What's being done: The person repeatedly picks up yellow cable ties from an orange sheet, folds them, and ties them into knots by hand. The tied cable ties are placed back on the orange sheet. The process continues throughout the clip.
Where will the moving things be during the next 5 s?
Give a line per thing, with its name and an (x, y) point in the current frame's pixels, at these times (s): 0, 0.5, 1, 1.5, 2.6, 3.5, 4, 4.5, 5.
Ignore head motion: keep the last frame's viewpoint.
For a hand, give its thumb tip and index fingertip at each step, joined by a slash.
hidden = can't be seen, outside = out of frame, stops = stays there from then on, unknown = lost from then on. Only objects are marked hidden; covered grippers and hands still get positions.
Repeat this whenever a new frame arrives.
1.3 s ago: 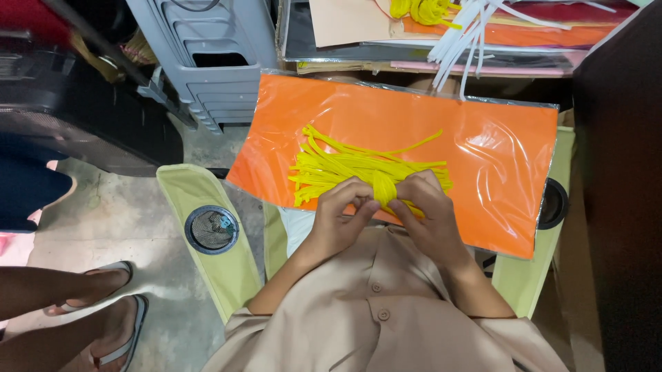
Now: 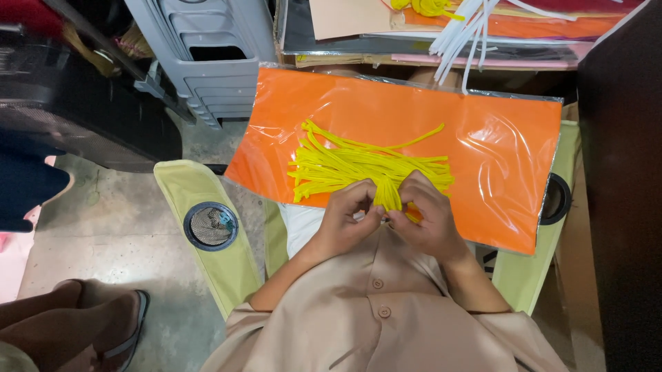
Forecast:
folded yellow pipe cleaner bundle: (387, 193) (396, 189) (394, 190) (395, 194) (376, 193) (366, 215) (368, 217) (367, 216) (377, 215)
left hand: (385, 203)/(382, 210) (393, 208)/(386, 207) (385, 206)/(384, 206) (384, 205)/(381, 212) (378, 197)/(385, 203) (372, 218)/(377, 222) (377, 218)/(379, 226) (375, 227)/(369, 220) (383, 230)/(376, 221)
right hand: (388, 209)/(401, 213) (397, 201)/(404, 209) (397, 204)/(402, 197) (395, 206)/(396, 210) (381, 204)/(388, 208) (383, 206)/(380, 216) (381, 220)/(382, 218) (379, 211)/(377, 211) (386, 202)/(391, 216)

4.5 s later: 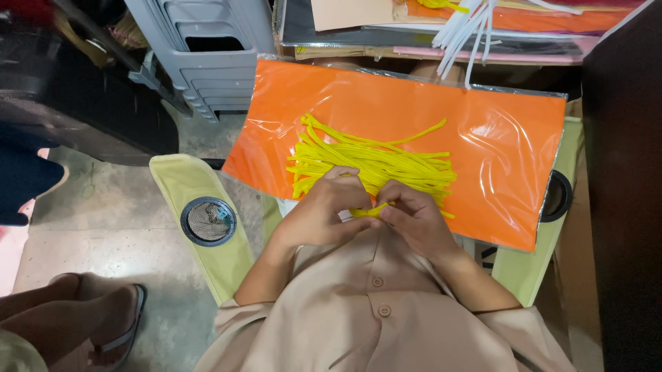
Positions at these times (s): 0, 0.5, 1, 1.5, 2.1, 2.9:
folded yellow pipe cleaner bundle: (369, 212) (379, 211) (384, 193) (382, 189) (369, 191) (364, 195)
left hand: (378, 223)/(372, 217) (386, 226)/(378, 217) (381, 210)/(379, 214) (381, 198)/(374, 205) (372, 185)/(368, 195) (367, 194)/(364, 198)
right hand: (381, 207)/(379, 207) (389, 198)/(394, 212) (396, 185)/(394, 197) (385, 193)/(395, 201) (373, 199)/(384, 205) (368, 208)/(377, 209)

